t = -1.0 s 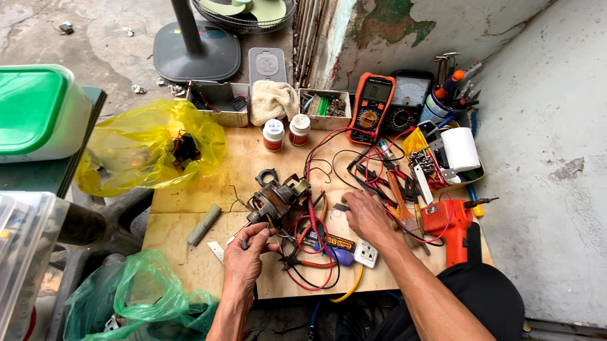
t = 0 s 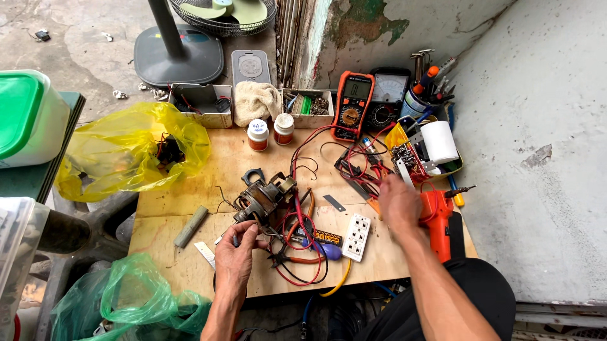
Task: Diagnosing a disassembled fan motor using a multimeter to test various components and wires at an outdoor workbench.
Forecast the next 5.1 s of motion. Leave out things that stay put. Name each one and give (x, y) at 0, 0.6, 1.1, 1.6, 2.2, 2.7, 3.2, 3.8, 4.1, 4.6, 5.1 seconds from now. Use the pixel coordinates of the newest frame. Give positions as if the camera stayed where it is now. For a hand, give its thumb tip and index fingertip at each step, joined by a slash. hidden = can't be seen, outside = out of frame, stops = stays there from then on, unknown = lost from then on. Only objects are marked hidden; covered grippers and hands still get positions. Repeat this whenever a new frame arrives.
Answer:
red multimeter probe with lead: (384, 180) (424, 151) (377, 169) (288, 233) (275, 236) (280, 233) (286, 226) (290, 231) (308, 215) (317, 206) (317, 204)
black multimeter probe with lead: (236, 240) (233, 240) (237, 243) (233, 243) (245, 253) (238, 256) (241, 256) (242, 258) (244, 262) (245, 263) (202, 260)
left hand: (254, 225)/(257, 224) (251, 227)/(253, 226) (256, 229)/(255, 225) (252, 232)/(251, 227) (263, 238)/(265, 238) (260, 240)/(261, 242) (263, 245)/(265, 240) (265, 247)/(266, 251) (268, 250)/(269, 256) (266, 257)/(267, 263) (215, 247)/(218, 253)
right hand: (383, 186)/(381, 190) (427, 144)/(423, 142) (374, 172)/(372, 165) (286, 240)/(277, 225) (272, 239)/(268, 239) (278, 231)/(277, 234) (286, 226)/(286, 232) (289, 221)/(289, 227) (310, 200)/(302, 214) (322, 192)/(312, 209) (313, 209)/(311, 210)

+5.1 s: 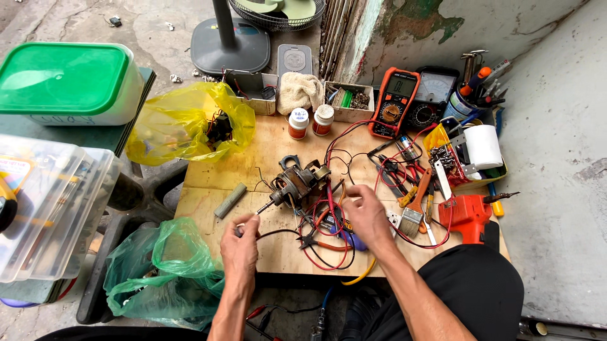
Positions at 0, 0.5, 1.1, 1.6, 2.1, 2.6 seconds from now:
red multimeter probe with lead: (349, 196) (355, 183) (496, 181) (388, 179) stops
black multimeter probe with lead: (240, 230) (261, 253) (269, 244) (290, 249) stops
left hand: (252, 220)/(254, 227) (241, 214)/(247, 205) (275, 241)/(286, 237) (298, 236)/(302, 234) (295, 239)/(299, 233) (293, 241)/(299, 234)
right hand: (346, 198)/(344, 199) (361, 198)/(358, 187) (498, 181)/(495, 175) (379, 195)/(376, 179) (322, 228)/(317, 224) (309, 226)/(304, 214)

